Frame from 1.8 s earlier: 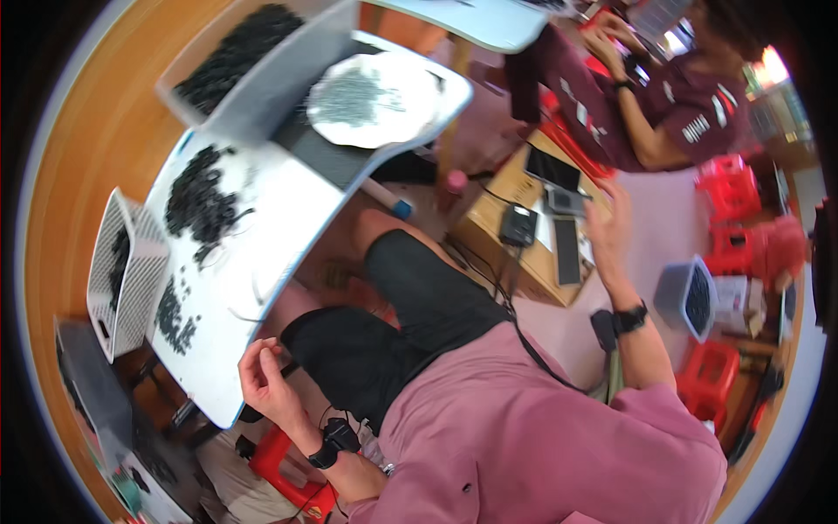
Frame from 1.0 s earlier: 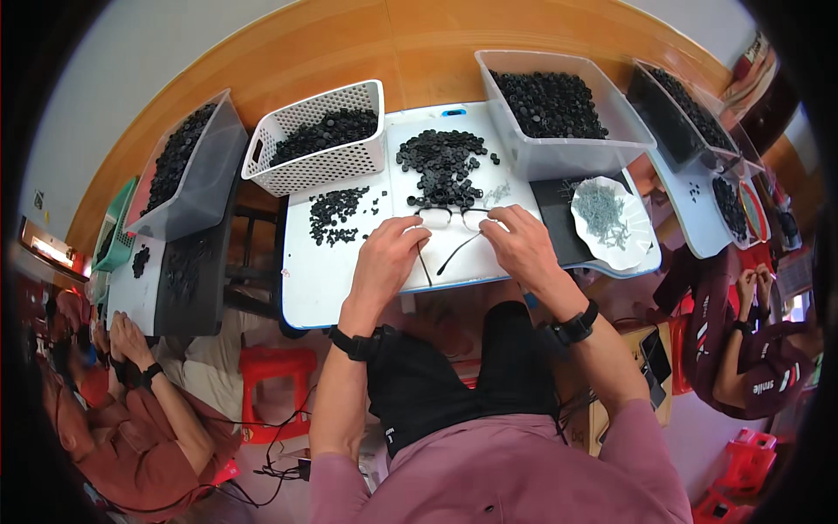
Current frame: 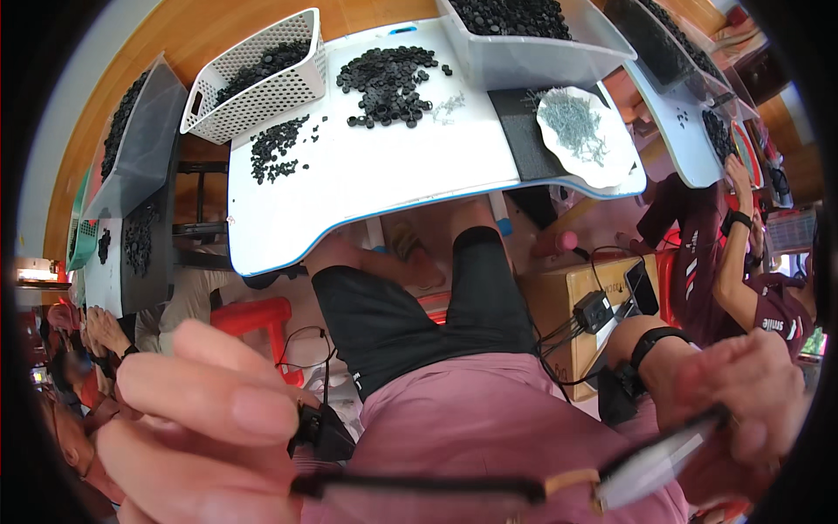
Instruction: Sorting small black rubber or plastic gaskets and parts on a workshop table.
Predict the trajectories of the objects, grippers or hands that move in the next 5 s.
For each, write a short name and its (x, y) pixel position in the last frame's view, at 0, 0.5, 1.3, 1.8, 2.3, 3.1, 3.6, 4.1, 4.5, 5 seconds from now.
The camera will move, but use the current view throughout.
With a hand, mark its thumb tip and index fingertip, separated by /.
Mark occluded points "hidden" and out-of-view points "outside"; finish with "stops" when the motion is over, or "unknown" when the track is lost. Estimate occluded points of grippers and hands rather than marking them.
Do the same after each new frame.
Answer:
right hand: (744, 345)/(765, 339) (765, 394)/(763, 387) (575, 224)/(576, 216) (451, 151)/(450, 139) (436, 125)/(435, 102) (429, 130)/(425, 101) (435, 128)/(429, 107) (461, 112)/(458, 97) (456, 125)/(453, 119) (446, 133)/(442, 130)

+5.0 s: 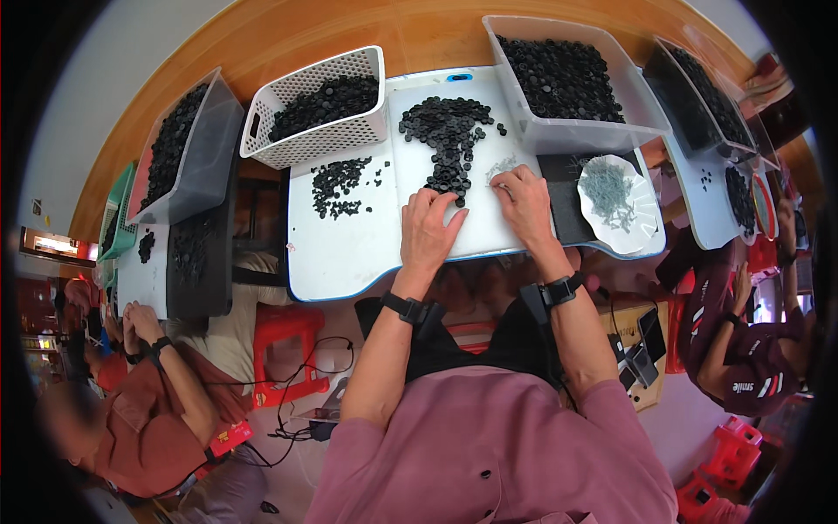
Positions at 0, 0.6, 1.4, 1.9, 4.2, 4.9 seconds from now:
small round black plastic part: hidden hidden hidden (445, 180) (482, 199) (483, 199)
left hand: (461, 214)/(455, 200) (460, 217)/(458, 202) (458, 214)/(454, 197) (454, 185)/(450, 173) (484, 205)/(481, 192) (485, 205)/(480, 193)

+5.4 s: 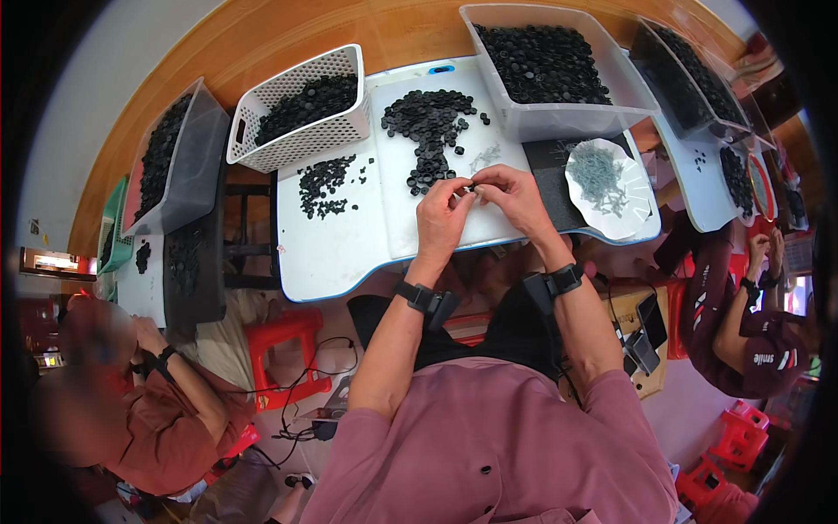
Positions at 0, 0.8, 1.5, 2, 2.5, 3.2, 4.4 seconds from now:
small round black plastic part: (467, 189) (414, 191) (422, 192) (453, 202) stops
left hand: (472, 195)/(468, 181) (414, 202)/(409, 191) (425, 202)/(417, 187) (456, 209)/(449, 194) stops
right hand: (478, 188)/(472, 180) (477, 184)/(477, 177) (479, 186)/(479, 179) (470, 200)/(466, 191) (464, 205)/(463, 195) (473, 203)/(467, 195) (465, 205)/(461, 199)

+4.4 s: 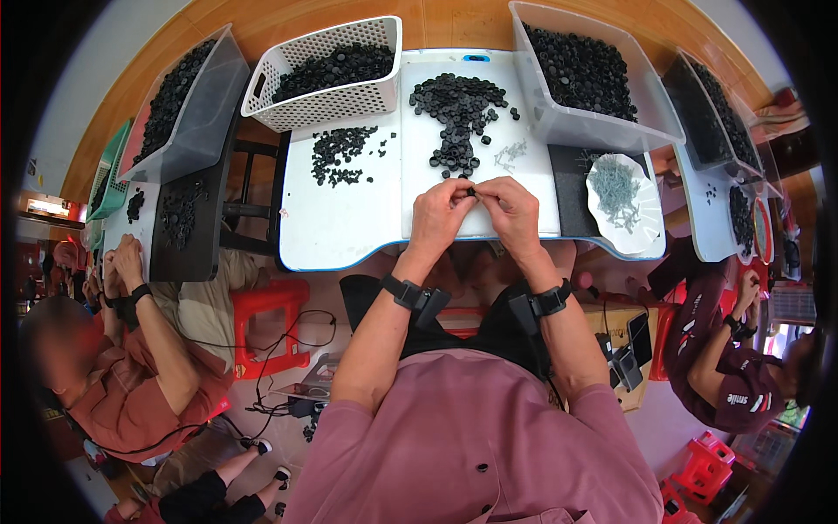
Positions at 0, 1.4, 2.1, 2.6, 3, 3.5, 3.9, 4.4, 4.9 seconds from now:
small round black plastic part: hidden hidden hidden (449, 174) (463, 181) (462, 186) (459, 189) (460, 190) (466, 185)
small grey pin: hidden hidden hidden (514, 166) (479, 173) (469, 183) stops
left hand: (474, 198)/(470, 183) (466, 193)/(464, 180) (371, 80)/(353, 48) (448, 183)/(441, 168) (463, 190)/(455, 176) (466, 193)/(458, 180) stops
right hand: (482, 194)/(479, 188) (510, 170)/(513, 169) (523, 168)/(518, 159) (520, 170)/(522, 163) (481, 178)/(482, 171) (471, 184)/(473, 178) (468, 190)/(469, 183) (467, 189)/(468, 185) (475, 186)/(469, 179)

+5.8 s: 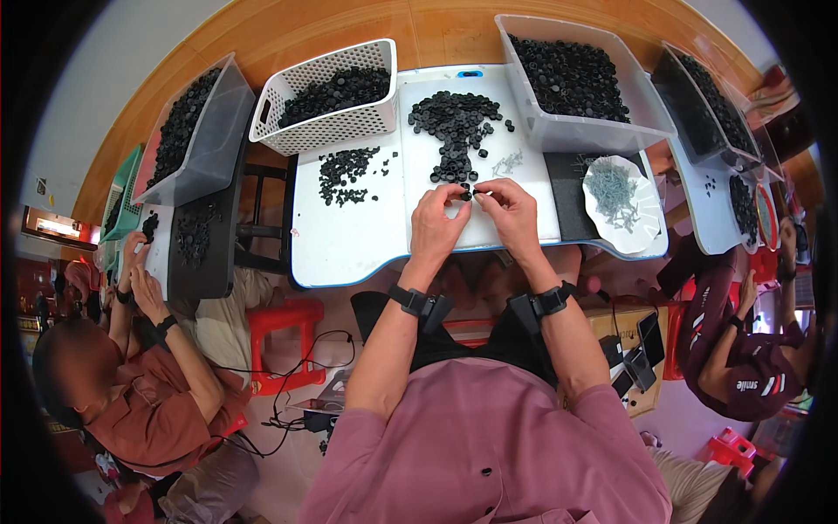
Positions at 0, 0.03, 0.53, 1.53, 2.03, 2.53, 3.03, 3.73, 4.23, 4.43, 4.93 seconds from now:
left hand: (467, 204)/(459, 189) (467, 204)/(459, 189) (469, 205)/(462, 189) (468, 206)/(462, 192) (464, 207)/(461, 193) (463, 204)/(461, 191) (463, 203)/(462, 195) (450, 181)/(450, 174) (384, 119)/(379, 101) (426, 171)/(424, 158) (430, 179)/(434, 170)
right hand: (479, 197)/(477, 188) (478, 197)/(477, 188) (474, 199)/(473, 191) (475, 199)/(473, 192) (473, 203)/(469, 196) (474, 207)/(466, 193) (496, 186)/(494, 180) (514, 174)/(516, 173) (516, 170)/(514, 164) (512, 170)/(510, 165) (509, 171)/(508, 167)

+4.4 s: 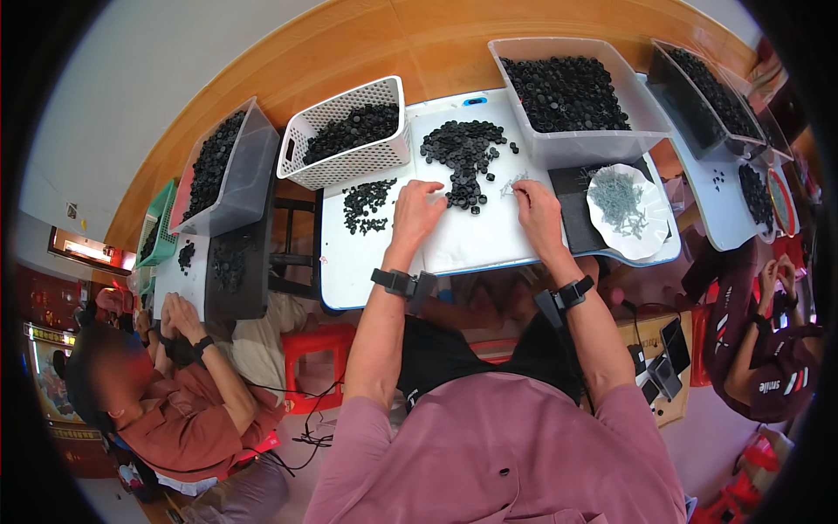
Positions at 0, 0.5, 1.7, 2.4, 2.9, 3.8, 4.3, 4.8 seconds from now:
small round black plastic part: hidden (450, 199) (479, 227) (482, 219) (484, 223) (485, 222) (485, 221) (475, 216)
small grey pin: hidden hidden (511, 192) (501, 208) (491, 221) (489, 221) (496, 216) (506, 205)
left hand: (442, 198)/(439, 187) (446, 205)/(449, 197) (482, 231)/(477, 221) (487, 225)/(480, 215) (490, 228)/(481, 218) (489, 229)/(485, 217) (489, 227)/(482, 217) (481, 223)/(476, 213)
right hand: (520, 191)/(518, 186) (517, 192)/(516, 188) (517, 194)/(515, 191) (506, 208)/(502, 200) (495, 221)/(492, 214) (493, 222)/(494, 218) (496, 219)/(493, 215) (506, 210)/(502, 202)

